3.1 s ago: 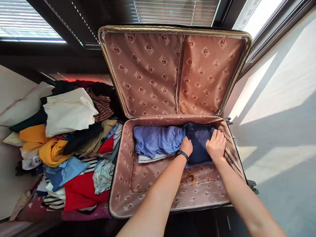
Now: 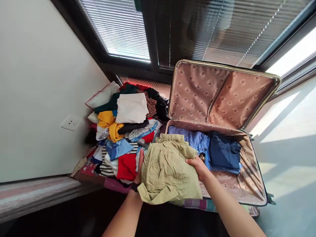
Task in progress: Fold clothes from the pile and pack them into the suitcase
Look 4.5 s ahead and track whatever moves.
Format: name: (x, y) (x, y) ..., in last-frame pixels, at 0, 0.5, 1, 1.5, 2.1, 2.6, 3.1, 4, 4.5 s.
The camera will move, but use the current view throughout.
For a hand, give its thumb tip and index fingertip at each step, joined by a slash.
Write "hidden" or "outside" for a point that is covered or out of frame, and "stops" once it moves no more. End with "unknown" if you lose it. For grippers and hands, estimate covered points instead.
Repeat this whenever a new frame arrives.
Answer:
khaki shorts: (169, 170) (219, 161) (226, 151) stops
white jersey with blue print: outside outside outside outside outside (114, 160) (113, 163) (188, 158) (190, 138)
left hand: (144, 151)/(152, 147) (210, 154)/(208, 147) (215, 150)/(211, 142) (203, 153)/(202, 145) (148, 154)/(149, 152) unknown
right hand: (185, 162)/(183, 155) (229, 157)/(226, 152) (226, 150)/(234, 143) (219, 146)/(222, 142) (153, 136)/(152, 135) (134, 156)/(141, 151) (135, 154)/(140, 152) (190, 144)/(176, 144) (197, 136)/(189, 139)

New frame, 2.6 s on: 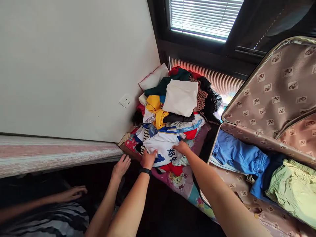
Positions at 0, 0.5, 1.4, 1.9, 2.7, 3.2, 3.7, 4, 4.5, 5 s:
white jersey with blue print: (162, 149) (163, 153) outside (262, 160) (239, 151) (238, 152) (235, 152) (239, 151) stops
plain white garment: (181, 97) (181, 97) (181, 97) (181, 97) (181, 97) (181, 97) (181, 97) (181, 97) (179, 95) (187, 104)
right hand: (173, 147)/(178, 144) (176, 146)/(179, 145) (280, 174)/(242, 160) (262, 155)/(243, 151) (237, 160)/(239, 150) (232, 158)/(239, 149) (234, 157)/(238, 150) (199, 123)/(198, 116) (177, 109)/(176, 105) (190, 91)/(186, 90)

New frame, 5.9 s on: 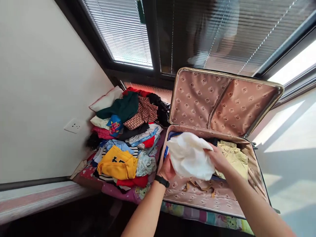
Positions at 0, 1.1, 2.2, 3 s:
plain white garment: (190, 155) (184, 150) (186, 147) (185, 146)
left hand: (173, 151)/(182, 150) (172, 157)/(172, 156) (174, 148)/(173, 144) (183, 155)/(181, 145)
right hand: (201, 151)/(198, 145) (194, 147)/(194, 145) (196, 153)/(198, 151) (194, 148)/(201, 147)

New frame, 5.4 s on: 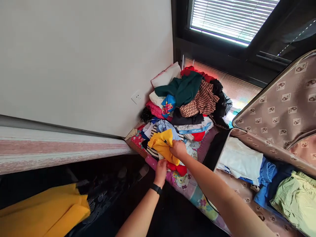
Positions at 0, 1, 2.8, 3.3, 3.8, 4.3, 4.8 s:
small yellow jersey with black print: (164, 145) (163, 155) (222, 187) (228, 189) (224, 189) stops
dark green garment: (182, 88) (182, 88) (182, 88) (182, 88) (182, 88) (181, 87) (182, 101)
left hand: (168, 157)/(168, 161) (158, 151)/(156, 148) (172, 172)/(171, 171) (238, 196)/(233, 190) (223, 193)/(221, 198) (200, 167)/(199, 173) (167, 134)/(172, 133)
right hand: (172, 147)/(173, 145) (168, 159)/(170, 154) (231, 195)/(227, 181) (234, 162)/(232, 159) (189, 121)/(195, 110) (184, 100)/(191, 98) (183, 123)/(181, 125)

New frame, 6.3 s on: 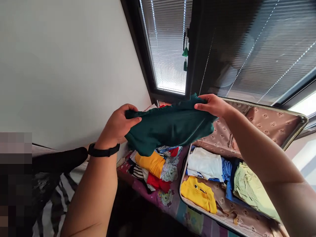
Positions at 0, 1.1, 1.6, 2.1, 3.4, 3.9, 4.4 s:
dark green garment: (169, 126) outside (278, 171) (266, 150) (224, 184) (222, 178) (223, 188)
left hand: (140, 119)/(137, 113) outside/(297, 135) (265, 117)/(274, 121) (238, 145)/(231, 141) (213, 164)/(217, 164) (211, 174)/(218, 171) (209, 171)/(213, 172)
right hand: (193, 109)/(196, 108) outside (275, 133)/(279, 135) (288, 124)/(302, 129) (228, 186)/(227, 194) (239, 182)/(223, 179) (230, 183)/(225, 181)

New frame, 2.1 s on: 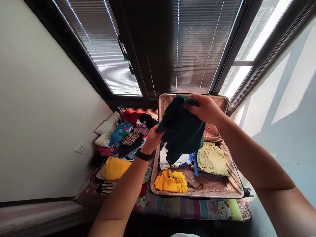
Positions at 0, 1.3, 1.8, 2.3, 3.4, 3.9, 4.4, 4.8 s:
dark green garment: (182, 129) (175, 165) (176, 161) (177, 169) (179, 162) (177, 155) (176, 153) (174, 152)
left hand: (170, 131)/(168, 129) (164, 153)/(168, 151) (164, 161)/(172, 157) (166, 159)/(169, 159) unknown
right hand: (181, 108)/(192, 109) (184, 166)/(184, 173) (190, 159)/(182, 162) (184, 163)/(182, 163) (189, 170)/(191, 167) (186, 154)/(192, 153) (184, 152)/(186, 153) (177, 156)/(177, 149)

